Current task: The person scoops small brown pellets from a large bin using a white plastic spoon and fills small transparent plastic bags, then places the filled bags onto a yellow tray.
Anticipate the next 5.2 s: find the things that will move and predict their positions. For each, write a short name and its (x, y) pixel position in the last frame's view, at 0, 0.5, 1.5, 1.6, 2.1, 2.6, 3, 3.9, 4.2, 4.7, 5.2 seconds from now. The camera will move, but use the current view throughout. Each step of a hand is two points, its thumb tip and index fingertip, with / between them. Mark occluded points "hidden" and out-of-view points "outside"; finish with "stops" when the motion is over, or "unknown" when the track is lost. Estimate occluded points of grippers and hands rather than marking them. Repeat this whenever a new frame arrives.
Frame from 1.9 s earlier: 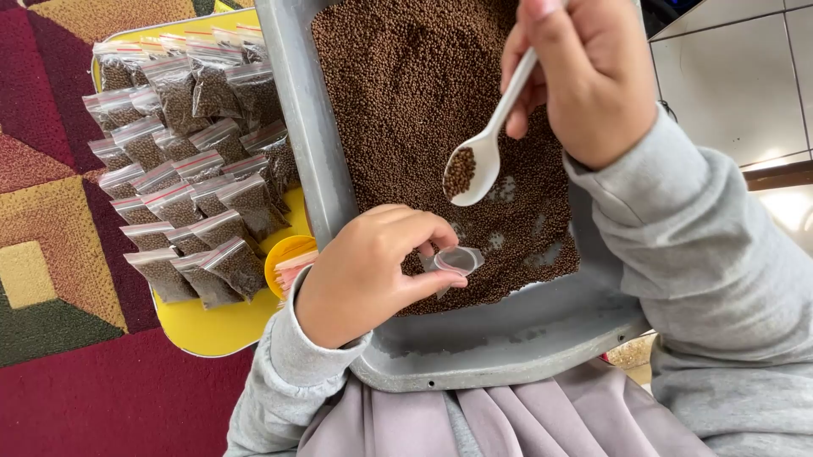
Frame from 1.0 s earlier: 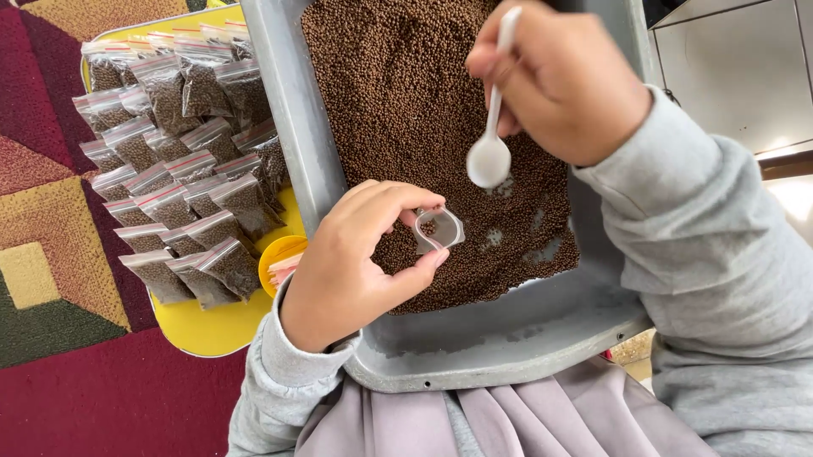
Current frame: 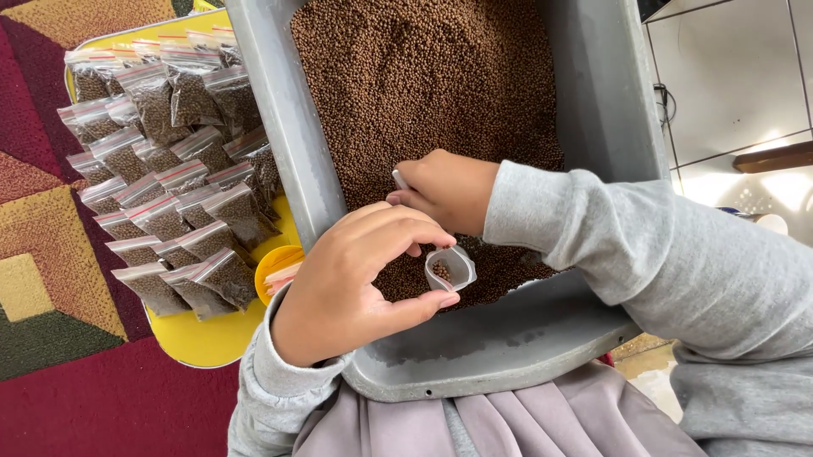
white plastic spoon: (401, 180) (436, 165) (549, 227) (548, 234) (483, 153) (434, 196) (451, 164) (434, 136) (494, 120) (558, 166) (579, 149)
small clear zip bag: (450, 269) (453, 276) (451, 270) (451, 271) (440, 251) (438, 248) (440, 249) (445, 260) (449, 269) (450, 269) (448, 260)
left hand: (446, 298)/(447, 246) (450, 304)/(448, 255) (452, 302)/(439, 239) (452, 300)/(439, 241) (438, 277)/(440, 232) (437, 276)/(439, 226) (439, 275)/(438, 228) (440, 287)/(450, 227) (441, 296)/(447, 254) (444, 293)/(439, 254) (440, 286)/(448, 236)
right hand: (395, 198)/(417, 205) (409, 103)/(421, 124) (645, 209)/(580, 175) (646, 245)/(568, 199) (460, 105)/(467, 122) (406, 172)/(429, 187) (422, 121)/(443, 142) (424, 64)/(425, 93) outside/(524, 23) (679, 99)/(606, 91) (732, 138)/(648, 68)

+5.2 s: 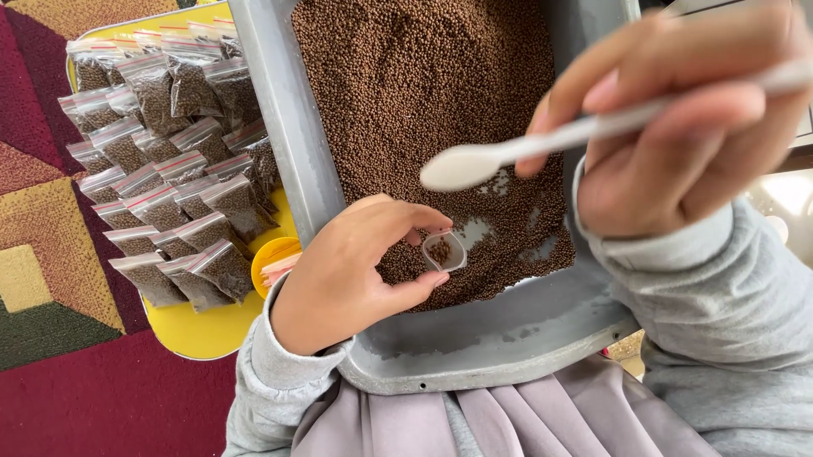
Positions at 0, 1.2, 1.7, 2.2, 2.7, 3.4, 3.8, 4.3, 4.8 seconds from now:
white plastic spoon: (572, 135) (416, 178) (416, 180) (423, 142) (504, 109) (540, 179) (475, 115) (434, 163) (412, 170)
small clear zip bag: (443, 251) (437, 243) (437, 241) (438, 250) (436, 250) (437, 244) (432, 241) (434, 241) (435, 234)
left hand: (435, 278)/(444, 227) (434, 274)/(442, 221) (435, 266)/(442, 216) (443, 279)/(438, 227) (440, 276)/(436, 228) (442, 271)/(423, 220) (437, 266)/(429, 222) (438, 266)/(434, 221) (436, 261)/(435, 211)
right hand: (721, 117)/(641, 53) (395, 144)/(411, 166) (392, 156)/(414, 171) (414, 76)/(421, 107) outside/(550, 21) (670, 181)/(580, 130) (461, 53)/(472, 80) (406, 112)/(428, 138) (392, 125)/(408, 153)

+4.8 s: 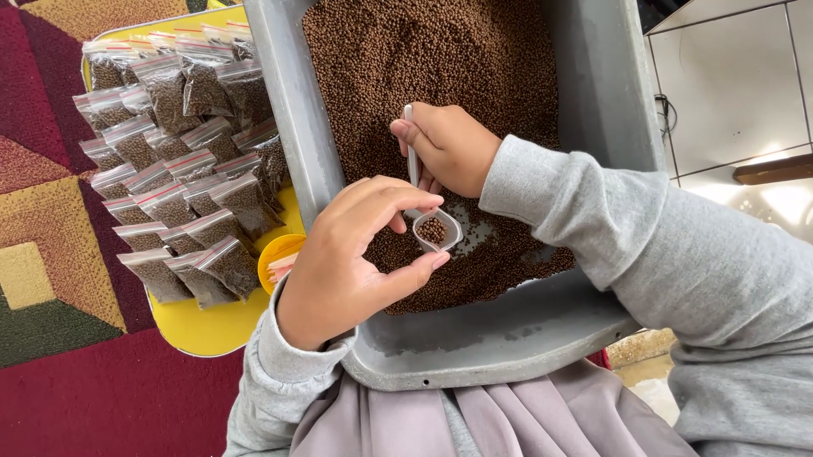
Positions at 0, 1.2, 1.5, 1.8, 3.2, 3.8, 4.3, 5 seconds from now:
white plastic spoon: (414, 170) (557, 149) (565, 192) (580, 125) (418, 181) (453, 109) (527, 117) (512, 85)
small clear zip bag: (436, 231) (449, 266) (450, 263) (444, 249) (434, 239) (446, 264) (441, 239) (438, 233)
left hand: (436, 257)/(436, 208) (447, 289)/(437, 236) (445, 290)/(440, 232) (442, 275)/(446, 223) (437, 265)/(439, 217) (444, 288)/(449, 243) (446, 266)/(433, 223) (440, 259)/(438, 209)
right hand: (395, 126)/(410, 154) (676, 59)/(599, 89) (683, 168)/(618, 138) (720, 81)/(665, 41) (394, 152)/(409, 171) outside/(454, 49) outside/(585, 32) outside/(540, 25)

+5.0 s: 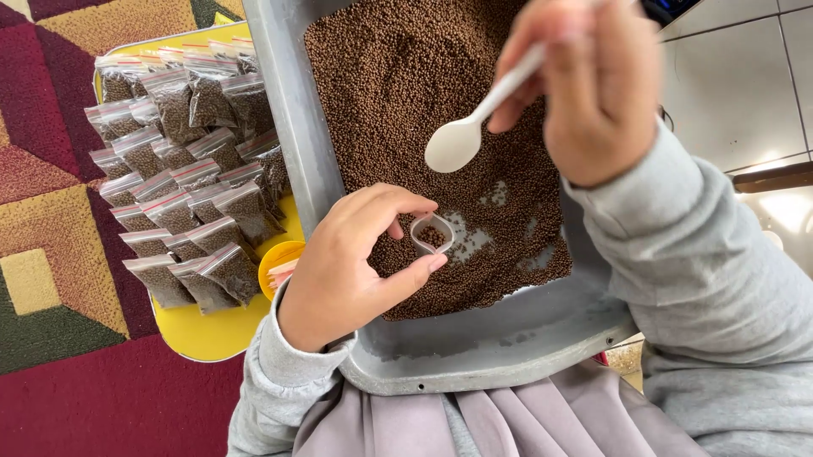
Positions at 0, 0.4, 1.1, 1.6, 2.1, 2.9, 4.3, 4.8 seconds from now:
white plastic spoon: (499, 94) (446, 163) (427, 158) (420, 172) (414, 172) (492, 93) (417, 180) (426, 173)
small clear zip bag: (432, 235) (423, 226) (421, 222) (421, 225) (421, 226) (432, 241) stops
right hand: (561, 14)/(524, 38) (422, 123)/(432, 136) (407, 114)/(423, 139) (403, 139)/(417, 163) (400, 134)/(412, 159) outside/(523, 22) (401, 153)/(409, 166) (407, 142)/(420, 163)

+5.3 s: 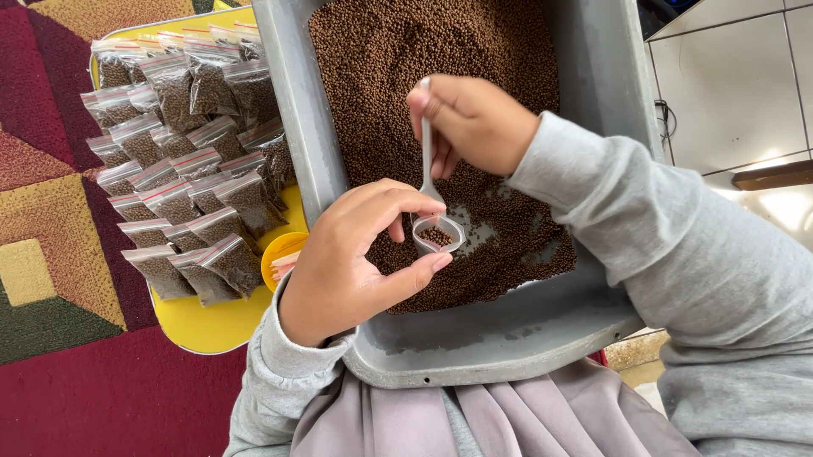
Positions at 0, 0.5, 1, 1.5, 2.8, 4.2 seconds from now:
white plastic spoon: (427, 152) (524, 90) (546, 154) (526, 104) (467, 195) (429, 171)
small clear zip bag: (438, 236) (438, 239) (437, 239) (423, 207) (418, 199) (423, 246)
left hand: (439, 260)/(438, 213) (441, 265)/(439, 220) (441, 265)/(430, 220) (403, 211)/(419, 156) (418, 227)/(409, 182) (449, 291)/(426, 228)
right hand: (414, 96)/(422, 129) outside/(569, 1) (669, 104)/(571, 116) (568, 31)/(528, 67) (435, 243)/(429, 225) (428, 187)/(424, 186)

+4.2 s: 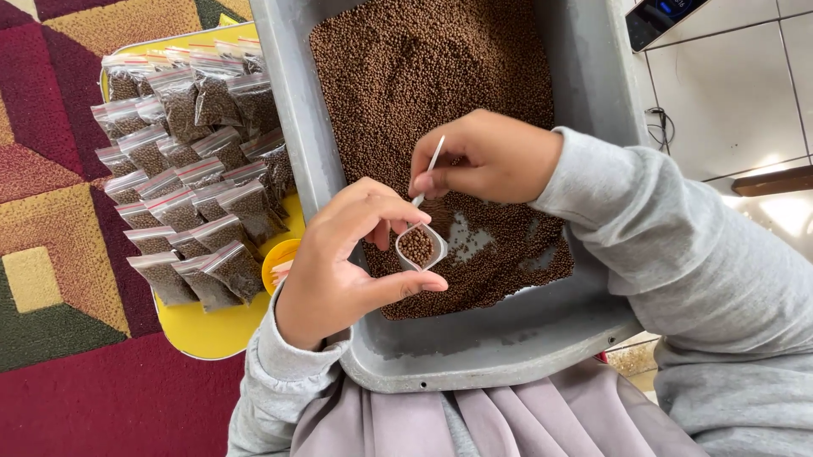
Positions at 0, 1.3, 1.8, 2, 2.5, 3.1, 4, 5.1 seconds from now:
white plastic spoon: (427, 175) (441, 183) (492, 110) (513, 123) (475, 102) (427, 176) (499, 96) (532, 137)
small clear zip bag: (420, 246) (433, 259) (437, 251) (436, 248) (429, 237) stops
left hand: (445, 290)/(423, 229) (449, 299)/(436, 238) (453, 286)/(437, 236) (452, 283)/(428, 236) (445, 268)/(433, 226) stops
right hand: (426, 191)/(422, 189) (430, 158)/(428, 171) (536, 18)/(499, 53) (574, 46)/(529, 67) (478, 69)/(470, 79) (419, 153)/(423, 172) (550, 2)/(510, 44) (587, 100)/(531, 113)

